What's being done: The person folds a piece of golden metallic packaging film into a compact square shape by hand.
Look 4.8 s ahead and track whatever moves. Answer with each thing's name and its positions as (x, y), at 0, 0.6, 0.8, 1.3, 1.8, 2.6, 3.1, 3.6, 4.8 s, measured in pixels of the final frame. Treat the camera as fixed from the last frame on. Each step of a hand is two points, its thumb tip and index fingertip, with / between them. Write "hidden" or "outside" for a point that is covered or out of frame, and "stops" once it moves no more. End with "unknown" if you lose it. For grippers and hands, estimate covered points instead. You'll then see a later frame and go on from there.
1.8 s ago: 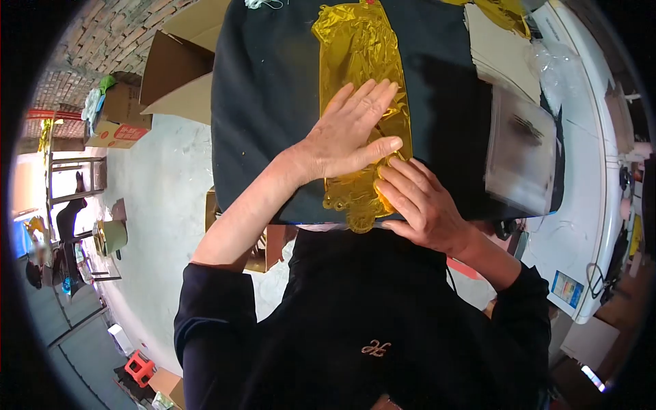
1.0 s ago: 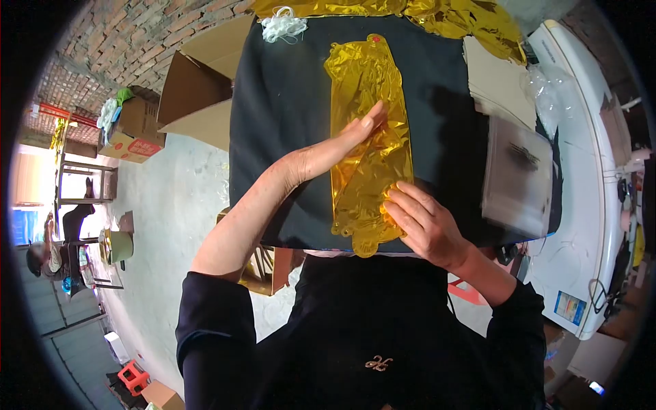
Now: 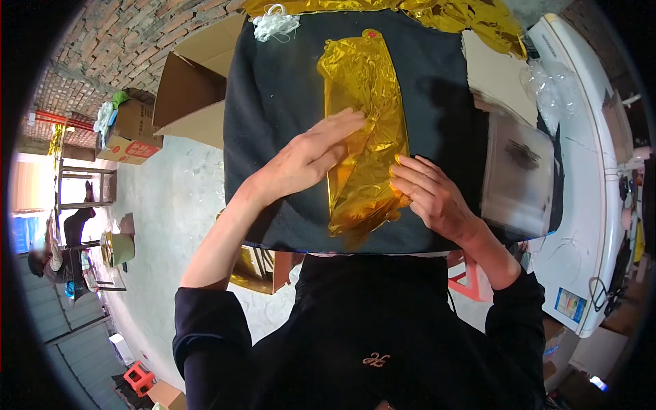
golden foil balloon: (367, 138) (369, 155) (372, 182) (372, 197) (372, 193) (374, 185) (374, 183) (374, 179) (384, 123)
left hand: (337, 155)/(363, 120) (315, 204)/(342, 170) (322, 209)/(352, 191) (324, 224)/(354, 208) (325, 218)/(353, 201) (334, 219)/(349, 191) (333, 213)/(350, 192) (331, 210)/(352, 191) (348, 162)/(337, 126)
right hand: (407, 197)/(396, 179) (412, 226)/(400, 207) (411, 257)/(400, 232) (414, 230)/(403, 213) (404, 217)/(394, 206) (407, 208)/(398, 200) (413, 209)/(397, 200) (413, 212)/(397, 201) (399, 142)/(389, 141)

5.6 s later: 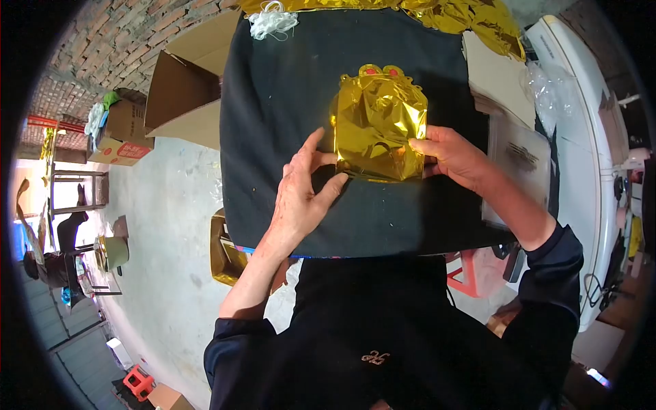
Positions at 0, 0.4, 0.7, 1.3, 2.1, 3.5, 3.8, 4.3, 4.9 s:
golden foil balloon: (379, 127) (378, 123) (378, 118) (376, 117) (376, 115) (381, 111) stops
left hand: (340, 181)/(319, 130) (341, 176)/(332, 165) (343, 175)/(332, 160) (338, 167)/(332, 164) (325, 157)/(328, 124) (336, 159)/(342, 121) (335, 154)/(333, 105) (341, 108)/(336, 79) (348, 107)/(349, 91)
right hand: (407, 140)/(399, 141) (407, 133)/(401, 137) (407, 127)/(400, 133) (405, 123)/(407, 128) (409, 124)/(399, 123) stops

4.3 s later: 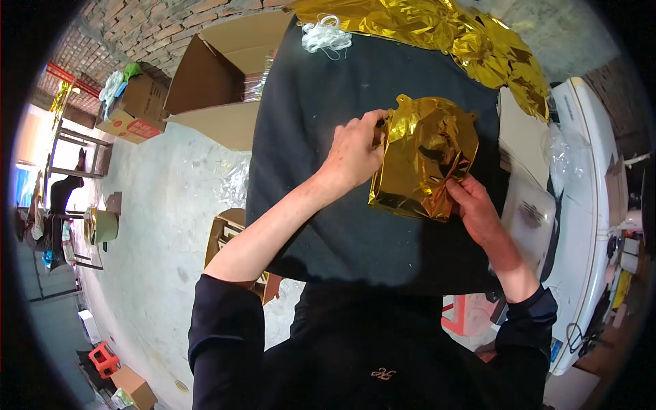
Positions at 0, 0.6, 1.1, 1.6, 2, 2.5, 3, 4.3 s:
left hand: (385, 145)/(384, 115) (390, 146)/(394, 130) (386, 142)/(386, 112) (393, 157)/(428, 144) (369, 147)/(403, 134) (407, 217)/(432, 178) (406, 226)/(429, 184) (405, 210)/(425, 170)
right hand: (449, 179)/(437, 172) (446, 175)/(434, 171) (441, 174)/(430, 174) (437, 172)/(426, 173) (436, 172)/(426, 174) (439, 170)/(425, 169) (439, 170)/(426, 165) (408, 247)/(427, 197)

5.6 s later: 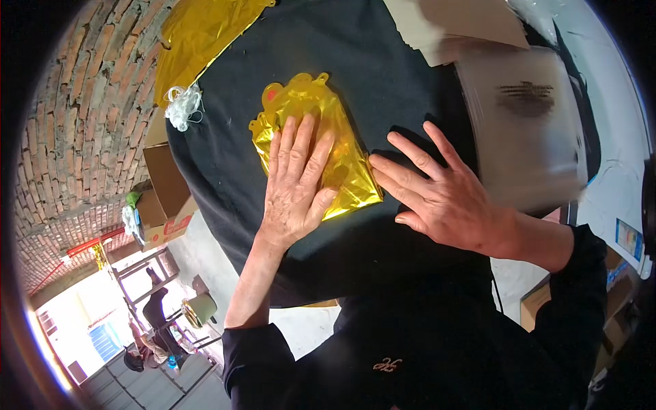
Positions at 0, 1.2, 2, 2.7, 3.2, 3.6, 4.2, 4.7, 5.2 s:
golden foil balloon: (316, 148) (317, 146) (312, 147) (306, 150) (305, 150) (306, 151) (301, 153) (305, 154) (298, 162)
left hand: (342, 189)/(332, 131) (350, 200)/(345, 144) (357, 201)/(356, 153) (357, 195)/(353, 145) (358, 194)/(350, 144) (358, 193)/(352, 144) (352, 191)/(346, 142) (261, 205)/(241, 179) (312, 244)/(292, 208)
right hand: (399, 222)/(379, 178) (397, 212)/(378, 190) (393, 206)/(380, 192) (401, 201)/(389, 192) (403, 207)/(377, 193) (402, 200)/(377, 185) (382, 238)/(357, 185) (392, 230)/(353, 184) (390, 227)/(354, 183)

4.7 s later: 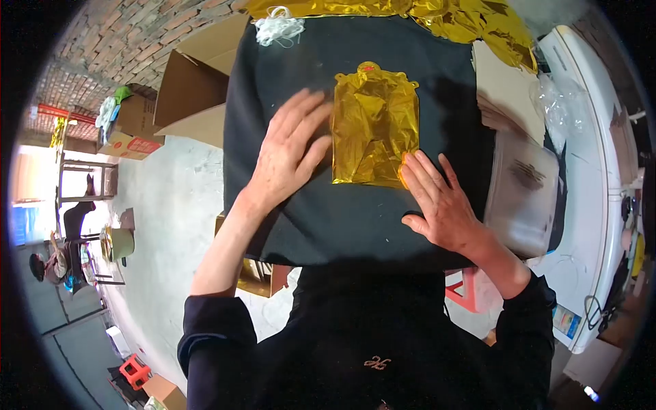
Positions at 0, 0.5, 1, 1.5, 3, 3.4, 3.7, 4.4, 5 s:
golden foil balloon: (376, 128) (374, 129) (377, 127) (376, 128) (380, 122) (380, 119) (379, 117) stops
left hand: (328, 140)/(331, 108) (341, 202)/(341, 162) (356, 166)/(355, 125) (348, 132)/(328, 101) (344, 131)/(332, 113) (343, 174)/(336, 144) (344, 178)/(336, 157) (342, 160)/(331, 160) (380, 189)/(384, 137)
right hand: (406, 222)/(405, 169) (406, 219)/(406, 168) (405, 220)/(406, 169) (405, 220)/(406, 168) (408, 118)/(426, 121) (407, 110)/(422, 111) (407, 109)/(422, 109) stops

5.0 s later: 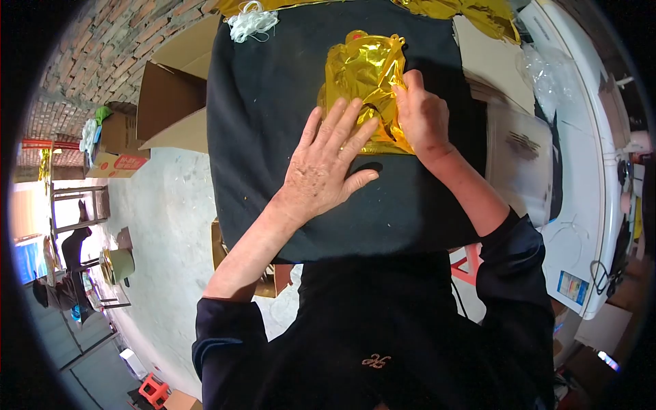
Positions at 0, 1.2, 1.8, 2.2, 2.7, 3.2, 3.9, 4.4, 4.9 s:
golden foil balloon: (365, 96) (369, 98) (369, 97) (367, 95) (366, 98) (361, 98) (374, 77) (388, 176) (377, 184)
left hand: (375, 173)/(373, 120) (373, 167)/(373, 122) (361, 138)/(338, 90) (352, 84)/(323, 69) (351, 78)/(328, 75) (350, 84)/(323, 71) (358, 63)/(350, 55) (344, 198)/(357, 182) (313, 220)/(336, 184)
right hand: (394, 86)/(406, 86) (384, 199)/(396, 143) (412, 108)/(421, 88) (385, 74)/(401, 74) (383, 75)/(397, 71) (380, 80)/(397, 69) (392, 74)/(388, 63) (420, 168)/(419, 156) (416, 203)/(397, 191)

